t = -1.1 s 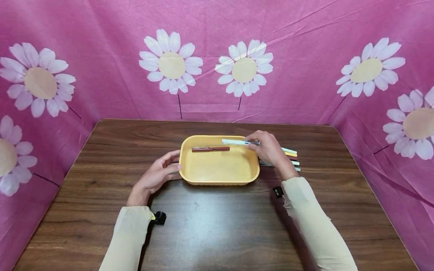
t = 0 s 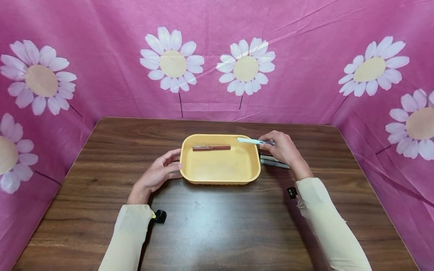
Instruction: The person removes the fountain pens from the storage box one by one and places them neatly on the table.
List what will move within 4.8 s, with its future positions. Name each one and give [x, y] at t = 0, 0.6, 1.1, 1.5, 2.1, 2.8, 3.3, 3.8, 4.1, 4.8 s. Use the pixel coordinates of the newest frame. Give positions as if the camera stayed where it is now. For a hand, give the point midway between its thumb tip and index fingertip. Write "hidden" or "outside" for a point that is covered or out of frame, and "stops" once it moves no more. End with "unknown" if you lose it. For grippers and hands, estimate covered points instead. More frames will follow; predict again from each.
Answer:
light blue fountain pen: [256, 142] [259, 142] [264, 140] [269, 140] [275, 139] [278, 141] stops
right hand: [265, 143] [268, 143] [274, 141] [278, 141] [284, 140] [287, 142] [286, 142] [286, 143] [287, 142] [283, 137]

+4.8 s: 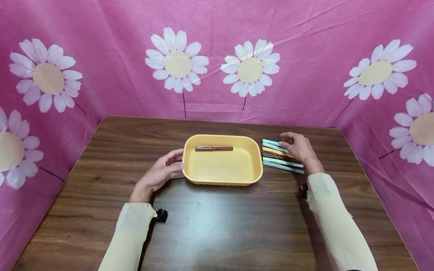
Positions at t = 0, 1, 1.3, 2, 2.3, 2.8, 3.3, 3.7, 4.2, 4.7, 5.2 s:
right hand: [286, 139] [273, 137] [267, 135] [249, 138] [240, 139] [225, 141] [217, 147] [215, 152] [218, 157] [218, 157] [218, 153]

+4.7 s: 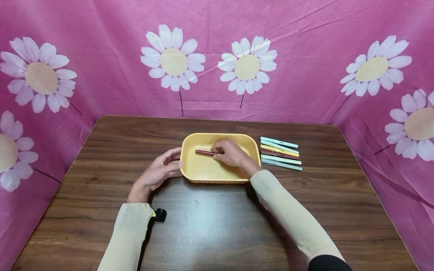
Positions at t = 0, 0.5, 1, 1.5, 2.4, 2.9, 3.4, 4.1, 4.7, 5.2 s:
reddish-brown fountain pen: [214, 154] [214, 151] [218, 150] [225, 147] [236, 142] [242, 142] [247, 142] [255, 142] [260, 141] [266, 140]
right hand: [216, 155] [216, 152] [222, 150] [229, 148] [241, 143] [247, 143] [253, 142] [260, 142] [265, 141] [272, 141]

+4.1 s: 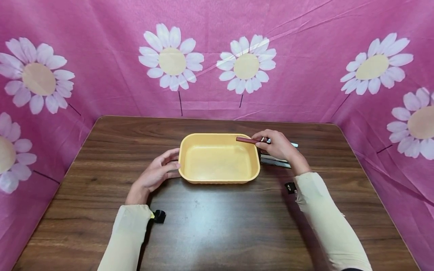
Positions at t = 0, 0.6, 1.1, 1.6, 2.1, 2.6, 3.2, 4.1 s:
reddish-brown fountain pen: [254, 142] [260, 140] [266, 140] [273, 139] [278, 139] stops
right hand: [260, 141] [265, 141] [272, 141] [279, 140] [284, 140] [283, 136] stops

